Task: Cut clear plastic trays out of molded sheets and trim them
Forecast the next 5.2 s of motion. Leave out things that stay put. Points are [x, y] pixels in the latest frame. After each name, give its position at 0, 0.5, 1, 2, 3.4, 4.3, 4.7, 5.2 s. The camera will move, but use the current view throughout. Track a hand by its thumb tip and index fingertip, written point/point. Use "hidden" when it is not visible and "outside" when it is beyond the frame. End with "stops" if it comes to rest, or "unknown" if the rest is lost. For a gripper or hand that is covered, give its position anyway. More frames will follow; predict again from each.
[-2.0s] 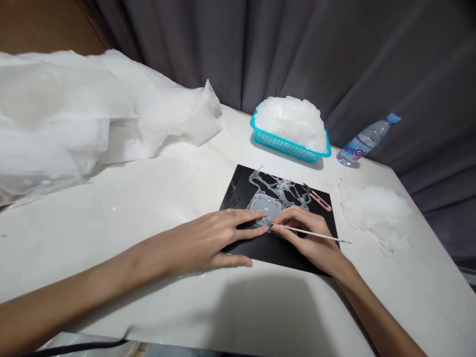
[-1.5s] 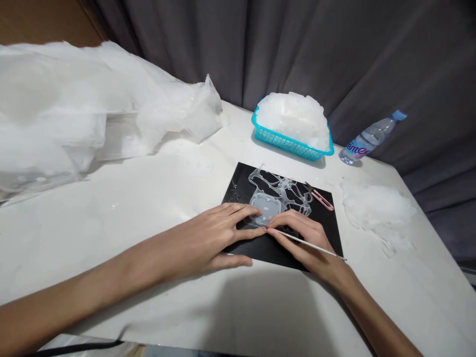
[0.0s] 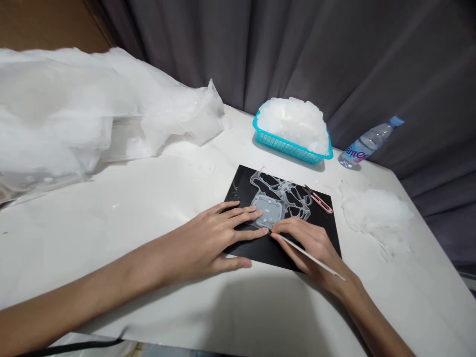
small clear plastic tray: [268, 211] [268, 210] [265, 205] [264, 224] [253, 198] [262, 212] stops
white craft knife: [307, 256] [295, 258] [296, 258] [341, 256] [299, 217] [385, 203] [307, 214] [318, 211]
bunch of clear plastic trimmings: [283, 190] [283, 190] [283, 190] [283, 190] [291, 197] [366, 210] hidden hidden
left hand: [254, 265]/[272, 232] [252, 259]/[271, 236] [277, 212]/[274, 222] [275, 210]/[270, 215] [257, 181]/[258, 184] [260, 195]/[267, 200] [248, 173]/[275, 192] [233, 157]/[279, 190]
right hand: [280, 237]/[272, 237] [271, 234]/[262, 226] [279, 224]/[269, 208] [296, 236]/[274, 220] [290, 204]/[302, 180] [391, 190]/[405, 186] [312, 200]/[307, 192] [326, 195]/[323, 184]

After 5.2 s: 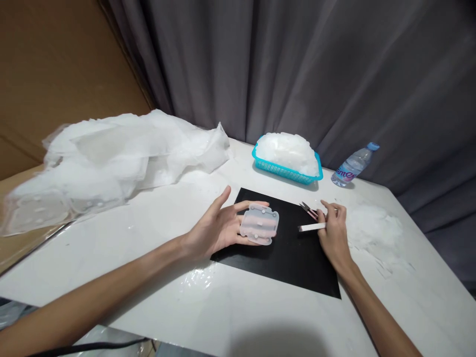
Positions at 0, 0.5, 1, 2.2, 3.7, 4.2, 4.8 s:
small clear plastic tray: [259, 224] [259, 226] [260, 225] [260, 227] [269, 238] [280, 229] [286, 231]
white craft knife: [313, 227] [305, 234] [307, 237] [304, 254] [298, 257] [313, 247] [312, 238]
left hand: [234, 185]/[271, 208] [234, 186]/[271, 207] [227, 183]/[270, 205] [240, 189]/[272, 207] [266, 235]/[280, 231] [228, 193]/[224, 183] [220, 189]/[209, 184]
right hand: [319, 212]/[316, 202] [306, 216]/[305, 216] [309, 216]/[303, 205] [290, 226]/[285, 215] [280, 231]/[277, 232] [295, 223]/[293, 225] [296, 221]/[294, 223]

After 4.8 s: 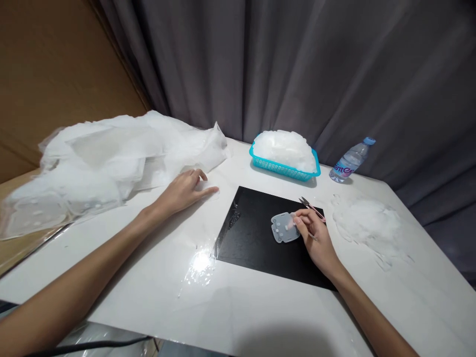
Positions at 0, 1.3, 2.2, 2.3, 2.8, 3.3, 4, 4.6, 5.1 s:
small clear plastic tray: [285, 227] [231, 208] [255, 234] [255, 233] [258, 229] [263, 229] [250, 226] [254, 230] [250, 228]
white craft knife: [310, 233] [315, 145] [286, 253] [287, 252] [286, 253] [283, 256] [277, 251] [280, 253] [274, 252]
left hand: [218, 188]/[207, 183] [237, 196]/[233, 202] [257, 221]/[251, 237] [256, 221]/[251, 237] [253, 223]/[255, 233] [252, 230]/[259, 232] [253, 222]/[257, 219] [252, 230]/[257, 230] [254, 224]/[255, 212]
right hand: [295, 217]/[292, 219] [310, 142]/[314, 142] [268, 223]/[267, 227] [268, 223]/[267, 228] [271, 223]/[268, 226] [268, 228]/[263, 228] [266, 225]/[262, 226] [270, 225]/[266, 226] [263, 227]/[263, 232]

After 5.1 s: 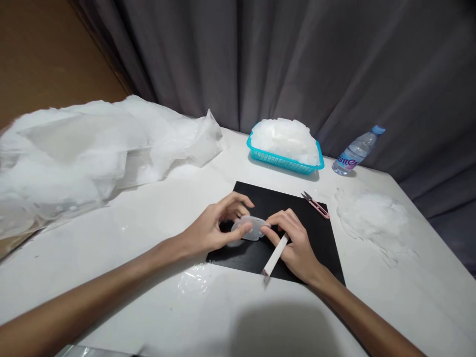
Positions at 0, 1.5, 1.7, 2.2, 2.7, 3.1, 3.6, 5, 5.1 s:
small clear plastic tray: [249, 229] [248, 235] [250, 231] [311, 120] hidden hidden hidden hidden hidden
white craft knife: [276, 255] [281, 257] [282, 254] [300, 194] [311, 158] [318, 137] [280, 228] [282, 228] [274, 234]
clear molded sheet of trays: hidden hidden hidden hidden hidden hidden hidden [203, 245] [212, 239]
left hand: [254, 225]/[254, 212] [249, 226]/[247, 231] [248, 221]/[251, 226] [205, 175]/[206, 173] [184, 170]/[183, 165] [185, 169]/[180, 165] [138, 136]/[130, 126] [264, 224]/[261, 228] [243, 208]/[241, 211]
right hand: [264, 227]/[263, 232] [266, 230]/[266, 235] [267, 227]/[266, 233] [322, 118]/[321, 119] unknown

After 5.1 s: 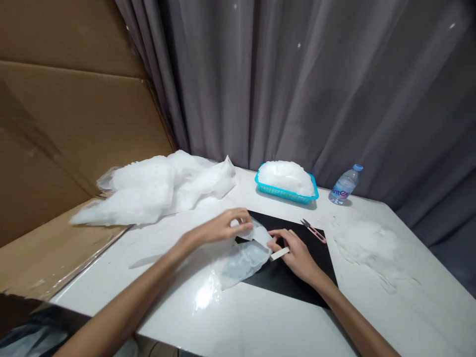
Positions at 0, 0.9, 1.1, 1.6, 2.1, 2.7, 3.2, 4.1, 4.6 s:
white craft knife: [280, 254] [304, 231] [306, 229] [326, 228] [297, 243] stops
pink thread snips: [315, 231] [315, 231] [315, 231] [315, 231] [315, 231] [318, 231] [324, 234] [283, 244] [278, 243]
clear molded sheet of trays: [232, 253] [259, 250] [259, 253] [257, 248] [254, 246] [254, 241] [255, 238] [248, 240] [250, 243]
left hand: [256, 227]/[254, 231] [248, 241]/[249, 245] [247, 247]/[251, 252] [251, 233]/[245, 235] [247, 221]/[248, 234] [241, 228]/[243, 226] [245, 226]/[242, 226] [248, 235]/[257, 233] [247, 239]/[262, 227]
right hand: [272, 241]/[269, 234] [310, 231]/[312, 218] [317, 224]/[315, 217] [325, 232]/[329, 239] [319, 234]/[321, 236] [321, 237]/[321, 238] [323, 234]/[325, 235] [282, 250]/[287, 246] [279, 252]/[279, 243]

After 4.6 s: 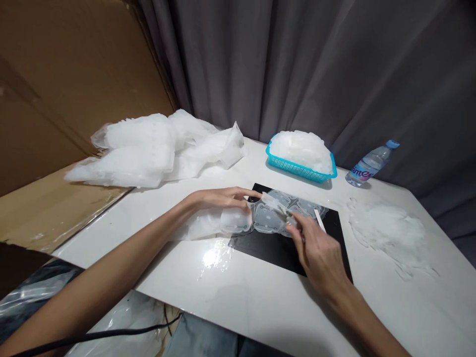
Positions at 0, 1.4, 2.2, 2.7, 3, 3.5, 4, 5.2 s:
pink thread snips: [292, 219] [258, 253] [268, 251] [266, 249] [267, 245] [267, 241] [267, 238] [263, 227]
left hand: [252, 212]/[269, 201] [249, 203]/[267, 186] [248, 210]/[272, 187] [253, 215]/[277, 188] [253, 221]/[278, 189] [255, 221]/[280, 190] [254, 221]/[278, 189] [252, 226]/[280, 191]
right hand: [289, 229]/[287, 219] [263, 243]/[249, 251] [268, 241]/[257, 249] [266, 238]/[256, 243] [267, 236]/[257, 241] [267, 235]/[259, 240] [267, 234]/[259, 241] [264, 227]/[257, 236]

